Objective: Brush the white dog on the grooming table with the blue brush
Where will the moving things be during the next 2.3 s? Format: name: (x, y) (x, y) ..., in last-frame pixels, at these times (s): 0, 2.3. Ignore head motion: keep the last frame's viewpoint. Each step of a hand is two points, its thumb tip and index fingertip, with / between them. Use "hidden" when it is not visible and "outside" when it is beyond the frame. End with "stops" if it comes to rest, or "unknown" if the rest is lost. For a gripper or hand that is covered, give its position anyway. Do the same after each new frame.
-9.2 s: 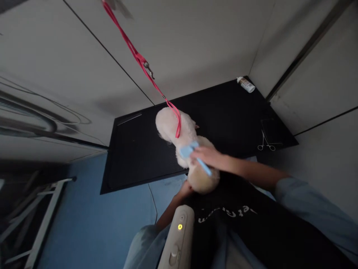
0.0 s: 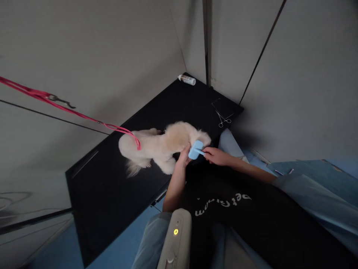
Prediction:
blue slicker brush: (196, 150) (203, 166)
left hand: (191, 142)/(194, 143) (185, 163)/(183, 160)
right hand: (208, 155)/(205, 157) (208, 167)/(209, 170)

